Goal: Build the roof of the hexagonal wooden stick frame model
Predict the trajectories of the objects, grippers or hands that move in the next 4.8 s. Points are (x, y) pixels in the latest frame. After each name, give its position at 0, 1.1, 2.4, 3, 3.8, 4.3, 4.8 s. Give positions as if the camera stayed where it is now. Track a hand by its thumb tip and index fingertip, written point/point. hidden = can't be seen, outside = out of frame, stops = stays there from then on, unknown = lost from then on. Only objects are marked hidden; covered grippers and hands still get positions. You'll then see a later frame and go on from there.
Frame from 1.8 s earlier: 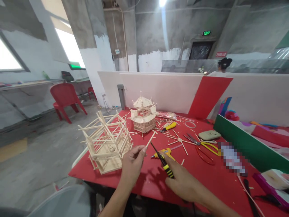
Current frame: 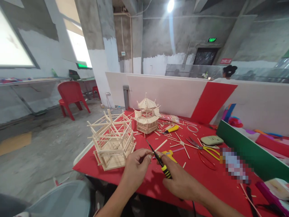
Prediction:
yellow and black cutting pliers: (162, 165) (163, 168) (166, 171) (166, 172) (165, 174) (166, 183) (161, 153)
thin wooden stick: (158, 148) (157, 150) (161, 153) (155, 150) (154, 153) (150, 159) (148, 166)
left hand: (151, 154)/(155, 159) (151, 157)/(149, 168) (158, 160)/(155, 167) (154, 156)/(151, 165) (152, 158)/(150, 165) (151, 160)/(150, 168) (152, 164)/(149, 170)
right hand: (168, 181)/(155, 155) (170, 184)/(156, 162) (173, 189)/(161, 159) (174, 193)/(158, 163) (173, 197)/(157, 171) (176, 210)/(158, 194) (165, 152)/(167, 151)

